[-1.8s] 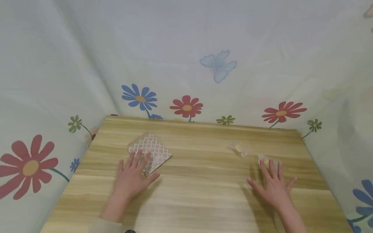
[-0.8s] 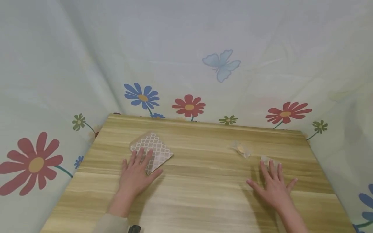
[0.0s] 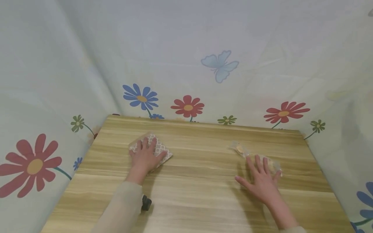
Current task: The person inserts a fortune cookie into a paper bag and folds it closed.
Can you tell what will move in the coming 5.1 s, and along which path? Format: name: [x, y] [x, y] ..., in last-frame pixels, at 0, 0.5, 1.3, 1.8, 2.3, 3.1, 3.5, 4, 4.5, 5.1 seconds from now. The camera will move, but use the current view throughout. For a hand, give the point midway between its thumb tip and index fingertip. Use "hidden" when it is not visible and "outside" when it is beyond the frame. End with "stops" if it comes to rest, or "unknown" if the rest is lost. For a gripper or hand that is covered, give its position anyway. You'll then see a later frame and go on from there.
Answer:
patterned brown paper bag: [151, 151] [155, 153] [176, 169] [178, 172] [178, 171] [173, 168] [173, 168] [172, 168] [171, 166] [168, 167]
left hand: [158, 144] [163, 148] [181, 170] [181, 160] [183, 164] [180, 164] [179, 162] [179, 162] [176, 162] [174, 160]
right hand: [236, 165] [233, 164] [225, 163] [222, 161] [222, 161] [222, 162] [223, 164] stops

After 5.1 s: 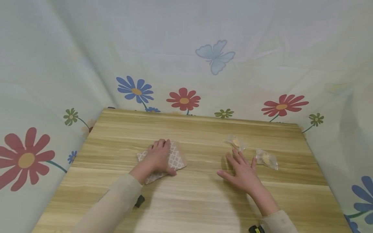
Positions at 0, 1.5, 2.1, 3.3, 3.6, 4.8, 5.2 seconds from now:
patterned brown paper bag: [163, 161] [179, 157] [179, 157] [177, 158] [177, 158] [178, 155] [181, 152]
fortune cookie in clear wrapper: [235, 142] [235, 142] [236, 143] [232, 146] [229, 147] [212, 142] [202, 137]
left hand: [170, 155] [180, 153] [180, 154] [179, 155] [179, 154] [180, 151] [181, 148]
right hand: [218, 161] [232, 139] [232, 135] [226, 143] [225, 144] [212, 141] [202, 138]

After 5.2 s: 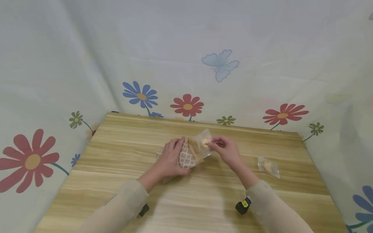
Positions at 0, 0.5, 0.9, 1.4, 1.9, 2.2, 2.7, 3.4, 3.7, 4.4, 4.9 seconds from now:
fortune cookie in clear wrapper: [205, 142] [198, 147] [193, 147] hidden hidden hidden hidden hidden hidden hidden hidden
right hand: [205, 143] [198, 146] [193, 148] [192, 147] [198, 144] [199, 144] [199, 147] [200, 146] [206, 146] [250, 148] [259, 153]

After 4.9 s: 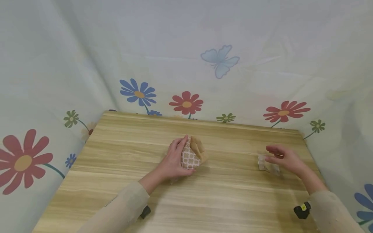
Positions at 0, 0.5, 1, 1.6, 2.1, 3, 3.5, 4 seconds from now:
fortune cookie in clear wrapper: [269, 165] [268, 166] [267, 167] [264, 168] [254, 163] [212, 145] [207, 143] [203, 140]
right hand: [260, 151] [259, 157] [260, 159] [258, 163] [250, 156] [208, 141] [203, 140] [197, 139]

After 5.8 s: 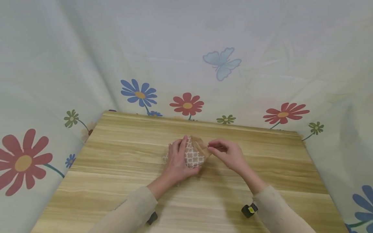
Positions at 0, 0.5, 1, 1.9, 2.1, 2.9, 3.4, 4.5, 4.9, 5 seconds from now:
patterned brown paper bag: [189, 157] [191, 156] [193, 156] [195, 165] [197, 168] [196, 165] [195, 166] [199, 170] [202, 170] [203, 171]

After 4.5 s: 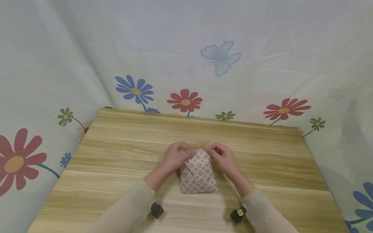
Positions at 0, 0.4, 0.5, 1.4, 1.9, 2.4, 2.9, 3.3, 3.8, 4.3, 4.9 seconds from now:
left hand: [189, 147] [190, 151] [190, 153] [187, 153] [186, 153] [184, 155] [182, 153] [182, 150] [181, 150] [181, 151] [182, 154]
right hand: [203, 149] [203, 148] [203, 149] [205, 153] [205, 158] [206, 160] [206, 154] [205, 152] [207, 153] stops

